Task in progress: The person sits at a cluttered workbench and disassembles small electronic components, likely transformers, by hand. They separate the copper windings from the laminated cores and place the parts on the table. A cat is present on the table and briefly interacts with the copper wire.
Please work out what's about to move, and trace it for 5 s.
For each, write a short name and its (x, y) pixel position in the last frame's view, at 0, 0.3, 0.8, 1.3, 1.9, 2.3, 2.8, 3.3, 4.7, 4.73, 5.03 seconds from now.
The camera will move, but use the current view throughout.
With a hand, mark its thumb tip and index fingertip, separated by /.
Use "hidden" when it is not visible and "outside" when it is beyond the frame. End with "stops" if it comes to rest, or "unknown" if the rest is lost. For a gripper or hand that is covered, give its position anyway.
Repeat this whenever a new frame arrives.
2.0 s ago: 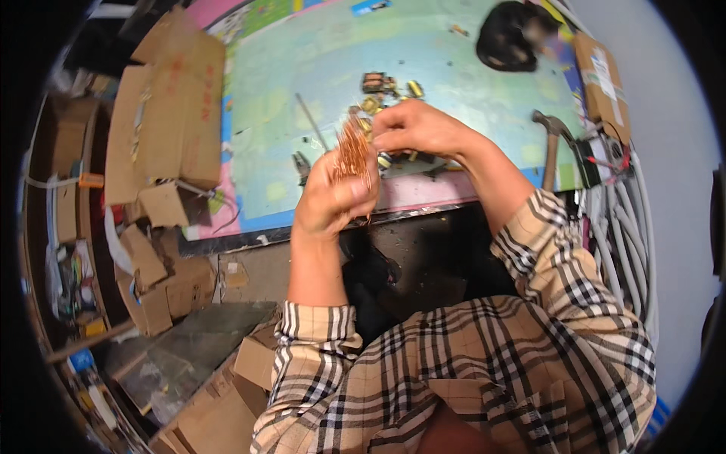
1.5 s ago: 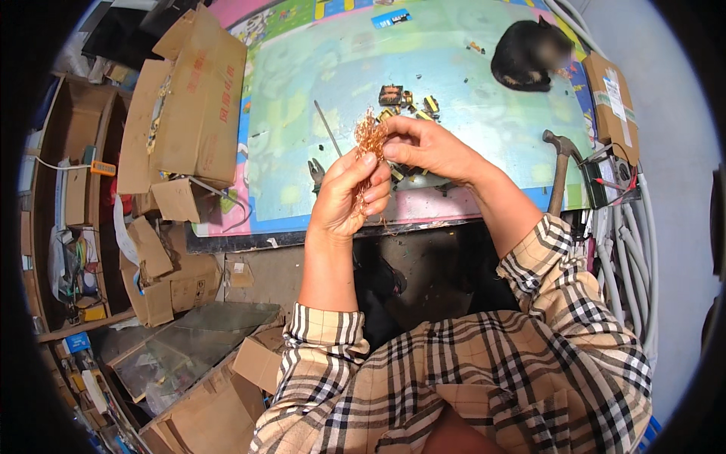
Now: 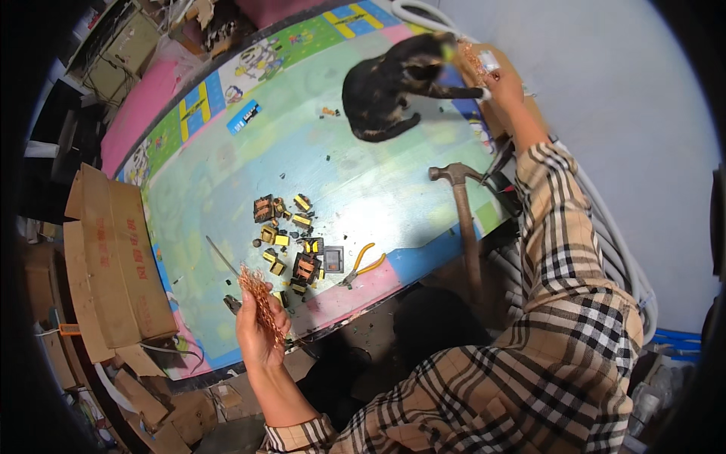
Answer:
large bundle of copper wire: (262, 302) (241, 397) (183, 444) (170, 434) (166, 431) (179, 432) (201, 410) (194, 427) (196, 425) (195, 424) (184, 408)
small bundle of copper wire: (473, 62) (514, 158) hidden hidden hidden hidden hidden hidden hidden hidden hidden
left hand: (241, 291)/(268, 285) (216, 389)/(234, 372) (172, 446)/(176, 438) (168, 436)/(164, 421) (162, 432)/(157, 420) (178, 433)/(179, 424) (215, 422)/(206, 412) (200, 433)/(201, 425) (199, 437)/(196, 423) (198, 435)/(195, 421) (193, 418)/(190, 411)
right hand: (488, 77)/(493, 75) (519, 208)/(513, 203) (203, 452)/(206, 448) (196, 448)/(187, 440) (188, 440)/(185, 435) (182, 427)/(179, 424) (216, 429)/(218, 426) (200, 412)/(202, 408) (200, 424)/(197, 421) (200, 423)/(196, 419) (197, 417)/(196, 412)

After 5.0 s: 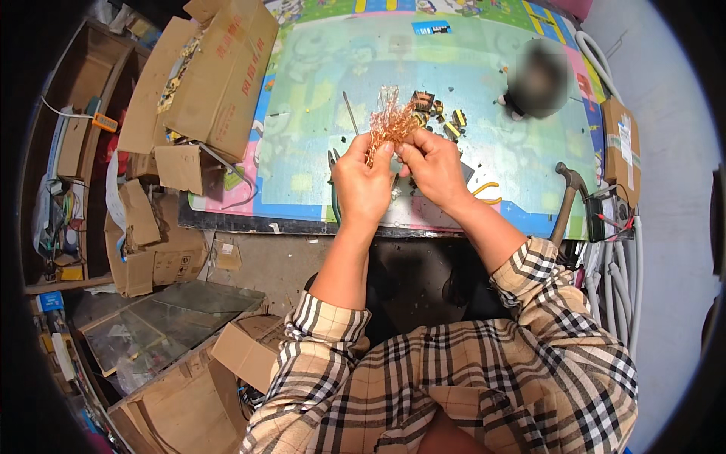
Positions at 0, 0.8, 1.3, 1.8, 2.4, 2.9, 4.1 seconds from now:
large bundle of copper wire: (389, 127) (433, 119) (416, 144) (434, 149) (536, 129) (595, 117) (583, 63)
left hand: (389, 146)/(387, 138) (450, 159)/(442, 120) (363, 138)/(366, 129) (392, 129)/(402, 128) (439, 111)/(449, 114) (478, 108)/(487, 112) (507, 84)/(509, 91)
right hand: (401, 146)/(395, 143) (447, 106)/(428, 120) (445, 97)/(411, 115) (463, 109)/(440, 113) (570, 123)/(563, 118) (625, 122)/(617, 117) (591, 74)/(593, 77)

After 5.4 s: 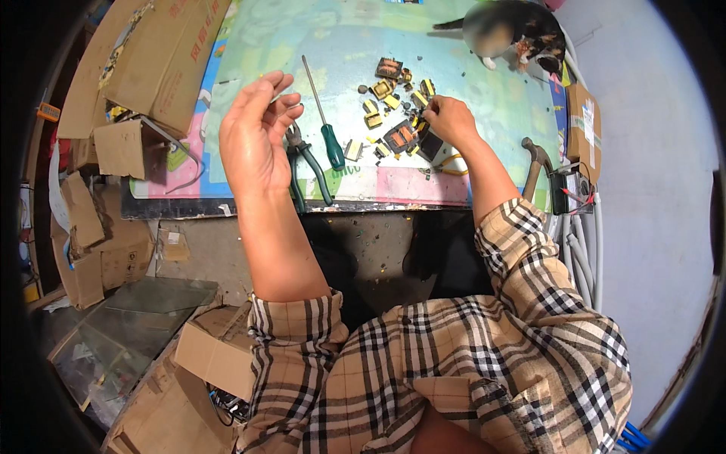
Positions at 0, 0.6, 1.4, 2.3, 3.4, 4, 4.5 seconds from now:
wooden-handled claw hammer: (534, 173) (534, 173) (534, 173) (534, 173) (534, 173) (534, 173) (535, 195)
small yellow transformer with copper winding: hidden (404, 53) (365, 25) (576, 253) (586, 266) (568, 244) (566, 245)
left hand: (264, 83)/(278, 75) (288, 36)/(302, 39) (280, 27)/(293, 29) (574, 255)/(567, 254) (587, 267)/(584, 268) (568, 244)/(564, 244) (566, 244)/(561, 243)
right hand: (428, 113)/(431, 112) (403, 53)/(408, 50) (376, 20)/(362, 20) (583, 260)/(577, 247) (589, 265)/(585, 267) (597, 247)/(598, 244) (587, 244)/(584, 244)

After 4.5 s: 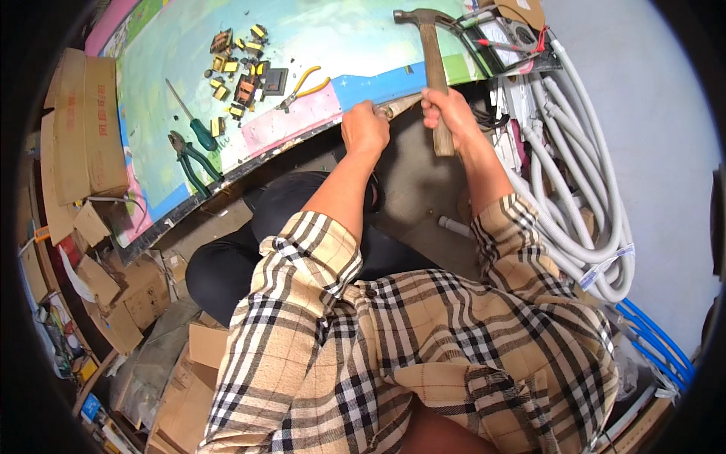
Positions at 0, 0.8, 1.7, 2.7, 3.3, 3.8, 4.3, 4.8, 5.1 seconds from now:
wooden-handled claw hammer: (434, 70) (437, 136) (440, 135) (444, 135) (445, 124) (450, 130) (451, 141) (434, 157) (435, 151)
small yellow transformer with copper winding: (385, 112) (370, 122) (368, 125) (366, 123) (360, 125) (365, 133) (373, 124) (381, 115) (384, 117)
left hand: (377, 111)/(374, 114) (360, 121)/(358, 123) (355, 128)/(355, 129) (357, 126)/(356, 128) (350, 127)/(352, 131) (355, 129)/(356, 132) (363, 126)/(360, 128) (375, 117)/(374, 122) (378, 120)/(377, 121)
right hand: (425, 91)/(426, 94) (412, 189)/(427, 182) (408, 191)/(422, 184) (407, 190)/(417, 185) (397, 186)/(408, 180) (406, 190)/(417, 187) (411, 193)/(422, 187) (424, 191)/(434, 184) (424, 187)/(436, 182)

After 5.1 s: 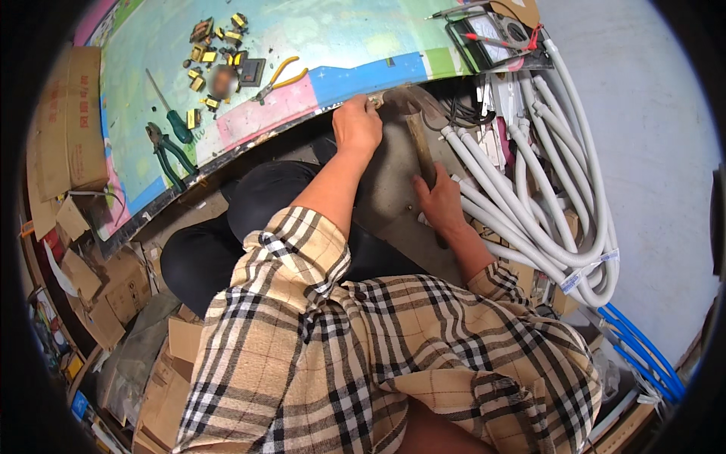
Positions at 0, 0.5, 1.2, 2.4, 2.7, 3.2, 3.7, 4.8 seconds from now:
wooden-handled claw hammer: (420, 143) (415, 141) (437, 129) (421, 81) (380, 60) (371, 31) stops
small yellow transformer with copper winding: (375, 102) (363, 107) (342, 115) (282, 84) (125, 162) (72, 163) (70, 113) (59, 119)
left hand: (370, 105)/(368, 106) (356, 112)/(355, 116) (333, 119)/(337, 120) (263, 83)/(274, 77) (110, 161)/(121, 153) (65, 157)/(69, 155) (68, 121)/(71, 112) (55, 119)/(58, 115)
right hand: (416, 177)/(428, 172) (406, 179)/(418, 174) (384, 180)/(396, 175) (376, 108)/(380, 116) (267, 84)/(293, 103) (58, 152)/(64, 144) (68, 107)/(71, 106) (70, 100)/(71, 91)

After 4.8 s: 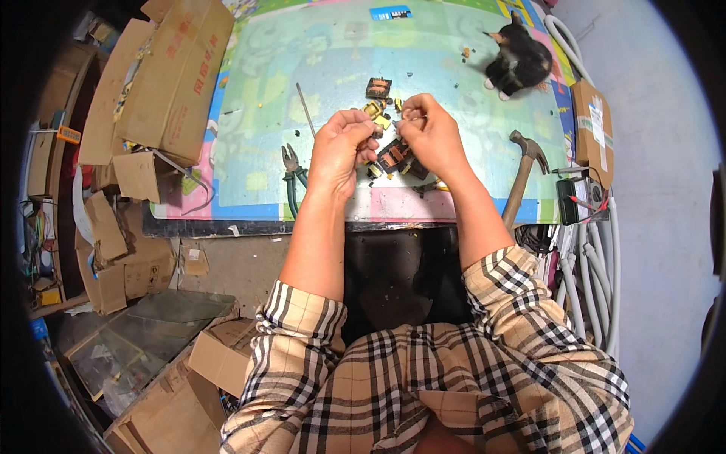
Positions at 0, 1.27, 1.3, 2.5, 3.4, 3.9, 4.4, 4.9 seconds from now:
small yellow transformer with copper winding: (375, 129) hidden hidden hidden (351, 119) (372, 107) (382, 93) (392, 95)
left hand: (372, 124)/(369, 118) (383, 115)/(385, 102) (385, 114)/(386, 101) (358, 133)/(361, 118) (341, 125)/(343, 118) (376, 112)/(370, 109) (372, 95)/(372, 95) (383, 99)/(383, 96)
right hand: (402, 124)/(403, 112) (464, 91)/(461, 86) (474, 89)/(471, 81) (507, 81)/(506, 77) (357, 123)/(355, 112) (380, 114)/(377, 104) (393, 97)/(388, 84) (398, 103)/(401, 86)

